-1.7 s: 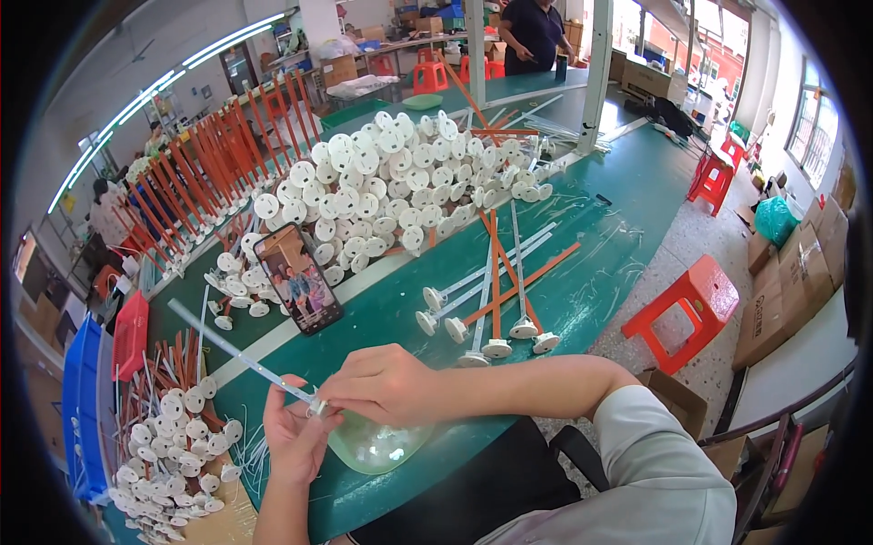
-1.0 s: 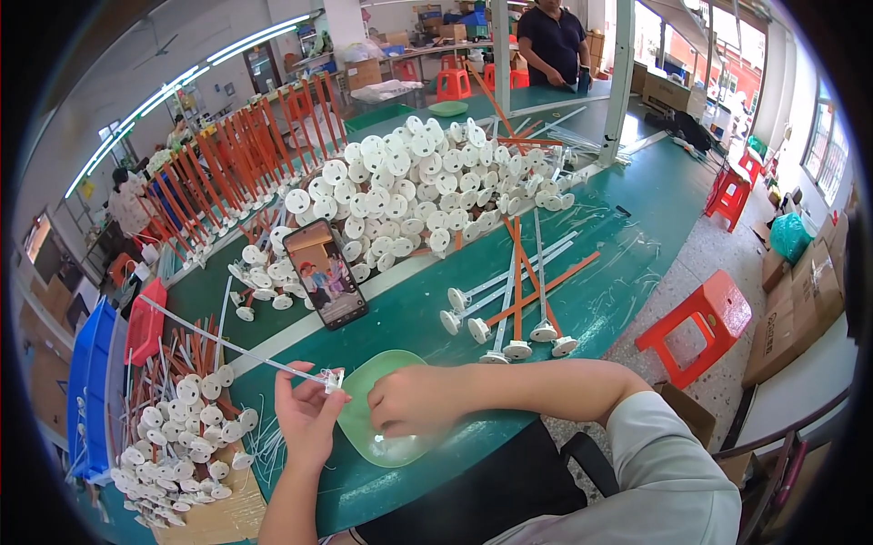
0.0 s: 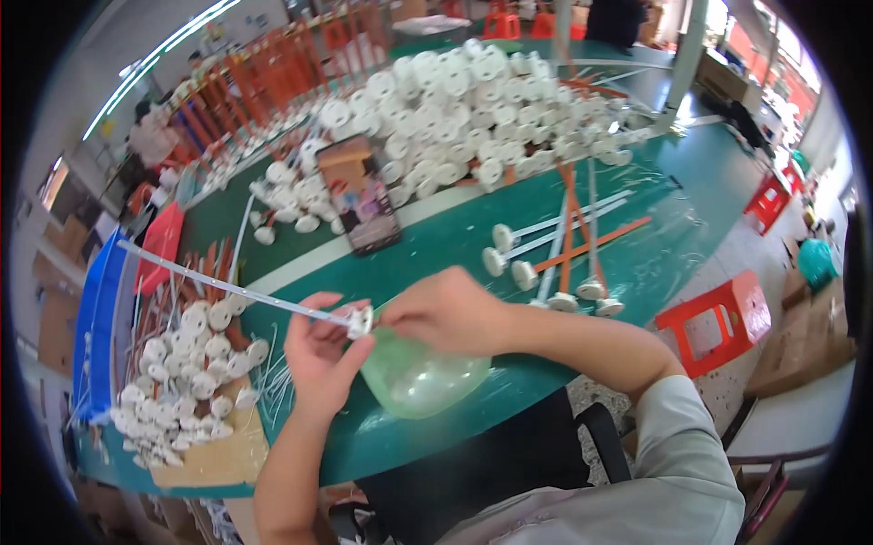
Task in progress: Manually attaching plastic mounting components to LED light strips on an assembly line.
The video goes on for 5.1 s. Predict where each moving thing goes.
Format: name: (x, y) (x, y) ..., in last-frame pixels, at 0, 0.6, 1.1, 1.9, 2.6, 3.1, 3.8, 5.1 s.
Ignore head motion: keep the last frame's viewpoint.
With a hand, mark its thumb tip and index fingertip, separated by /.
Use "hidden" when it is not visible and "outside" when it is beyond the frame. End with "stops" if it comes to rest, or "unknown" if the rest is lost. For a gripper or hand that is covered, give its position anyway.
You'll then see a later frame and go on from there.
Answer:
LED strip with round white base: (248, 293) (264, 358) (253, 361) (267, 382) (277, 382) (272, 379) (274, 331) hidden
left hand: (370, 341)/(332, 295) (403, 382)/(390, 327) (398, 374)/(382, 318) (384, 374)/(351, 314) (377, 372)/(345, 317) (384, 381)/(357, 330) (396, 385)/(389, 325) (132, 366)/(116, 358)
right hand: (400, 329)/(392, 317) (400, 315)/(396, 309) (399, 307)/(396, 304) (402, 325)/(398, 323) (387, 356)/(386, 354) (391, 352)/(387, 351) (402, 366)/(400, 361) (393, 326)/(394, 323)

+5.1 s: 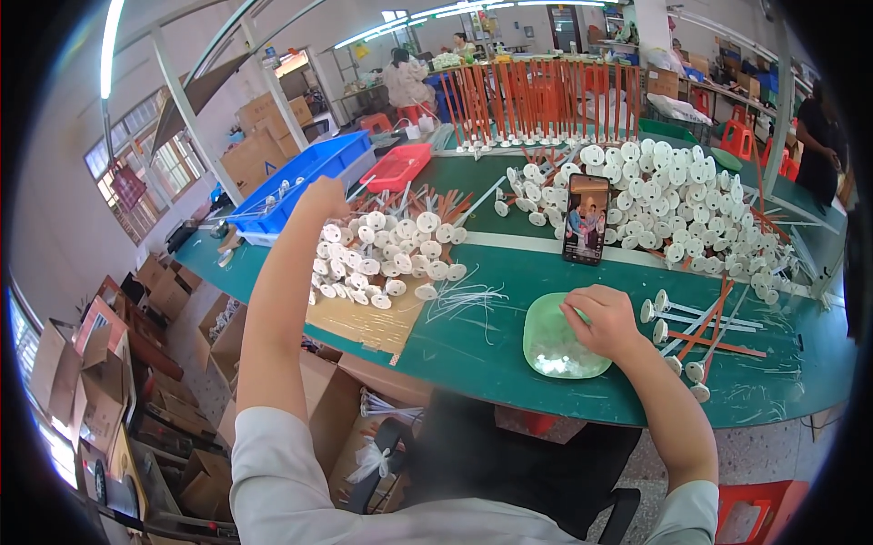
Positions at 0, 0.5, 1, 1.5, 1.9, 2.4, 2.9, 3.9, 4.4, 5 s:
LED strip with round white base: (724, 328) (724, 328) (724, 328) (724, 328) (738, 331) (598, 203) (494, 213) (460, 245) (464, 258) (463, 261)
left hand: (345, 215)/(333, 202) (529, 242)/(518, 244) (523, 271)/(508, 282) (536, 272)/(519, 281) (529, 274)/(512, 284) (531, 308)/(550, 295) (522, 296)/(532, 289) (539, 298)/(545, 277) (547, 307)/(553, 282) (553, 313)/(561, 284)
right hand: (568, 307)/(571, 304) (593, 321)/(588, 317) (575, 315)/(574, 308) (710, 380)/(721, 363) (694, 377)/(703, 368) (598, 329)/(601, 314) (548, 308)/(542, 284) (552, 363)/(548, 349) (562, 334)/(563, 332) (569, 315)/(573, 313)

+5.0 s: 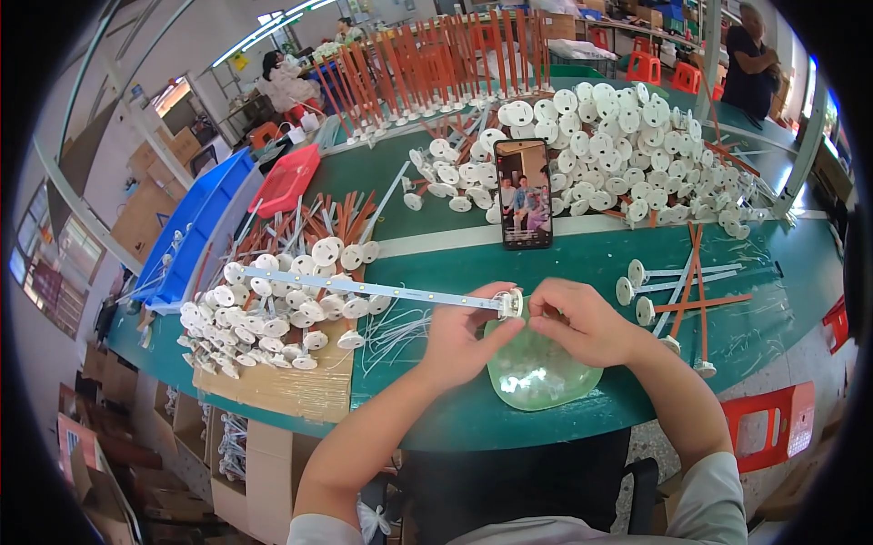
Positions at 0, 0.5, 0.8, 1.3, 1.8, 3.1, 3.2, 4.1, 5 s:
LED strip with round white base: (382, 290) (382, 294) (379, 293) (384, 285) (388, 290) (388, 319) (392, 317) (389, 315) (375, 341)
left hand: (514, 326)/(513, 287) (514, 323)/(512, 284) (513, 318)/(507, 280) (509, 327)/(512, 290) (509, 351)/(519, 312) (520, 376)/(530, 326) (518, 377)/(527, 325) (512, 368)/(519, 324) (513, 349)/(509, 309)
right hand: (535, 326)/(539, 321) (530, 331)/(523, 321) (530, 337)/(529, 338) (534, 311)/(538, 309) (532, 315)/(532, 308) (541, 317)/(537, 301) (539, 321)/(533, 303) (526, 315)/(523, 302) (524, 310)/(527, 302)

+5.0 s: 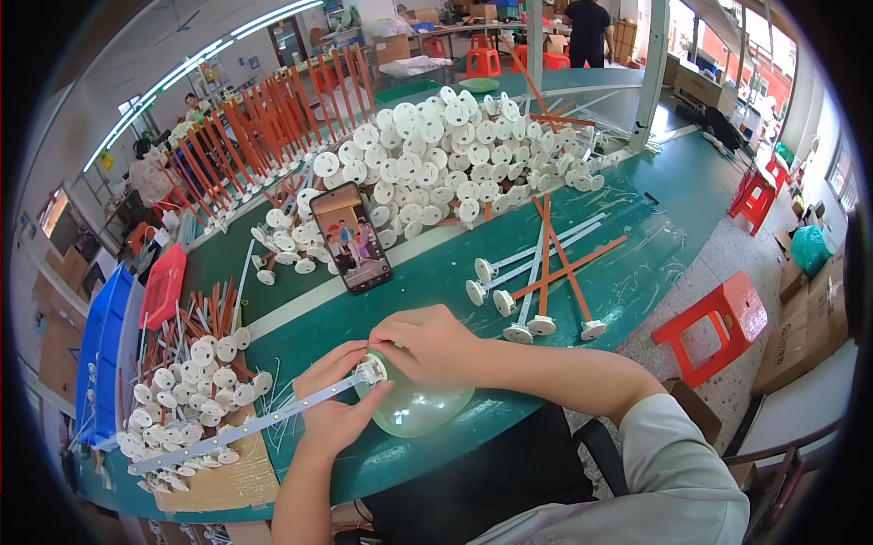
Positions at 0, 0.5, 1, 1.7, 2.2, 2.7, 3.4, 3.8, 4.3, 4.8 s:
LED strip with round white base: (262, 421) (263, 422) (263, 423) (267, 421) (273, 416) (282, 410) (292, 405) stops

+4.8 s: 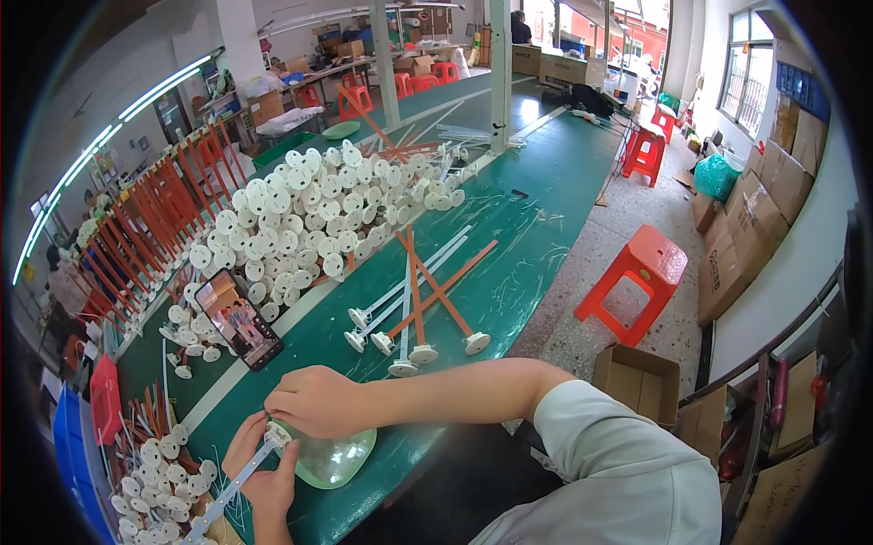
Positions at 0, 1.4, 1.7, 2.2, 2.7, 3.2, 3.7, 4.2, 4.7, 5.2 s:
LED strip with round white base: (235, 485) (226, 515) (228, 512) (221, 485) (221, 484) (220, 476) (196, 453) (62, 433) hidden hidden
left hand: (295, 447)/(265, 422) (305, 442)/(273, 419) (307, 442)/(276, 419) (284, 454)/(245, 412) (291, 458)/(253, 415) (297, 456)/(264, 412) (299, 453)/(278, 410) (116, 490)/(102, 484) (117, 471)/(102, 463) (247, 408)/(245, 427)
right hand: (278, 419)/(279, 410) (288, 412)/(281, 406) (288, 412)/(284, 407) (288, 425)/(279, 424) (288, 437)/(279, 432) (294, 440)/(283, 436) (300, 432)/(298, 430) (285, 403)/(284, 398) (291, 410)/(290, 406) (288, 404)/(287, 398)

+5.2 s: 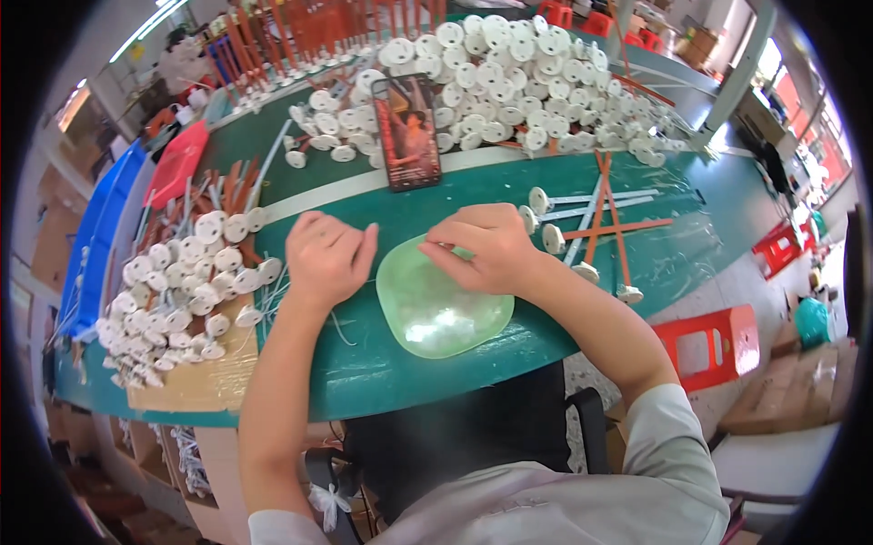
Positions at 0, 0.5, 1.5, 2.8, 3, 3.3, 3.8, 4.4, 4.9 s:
orange-backed LED strip with round white base: (610, 229) (610, 229) (591, 202) (339, 185) (348, 186) (299, 184) (292, 188) (294, 239) (314, 257)
left hand: (368, 224)/(353, 242) (361, 221)/(349, 236) (379, 231)/(364, 247) (415, 271)/(400, 245) (409, 274)/(398, 236) (393, 251)/(375, 210) (401, 258)/(383, 216) (386, 255)/(364, 206) (400, 278)/(382, 218)
right hand: (429, 242)/(434, 236) (627, 259)/(635, 241) (551, 221)/(559, 215) (429, 265)/(422, 254) (426, 263)/(420, 249) (425, 272)/(427, 247) (434, 301)/(427, 293) (424, 255)/(417, 248) (426, 257)/(423, 251)

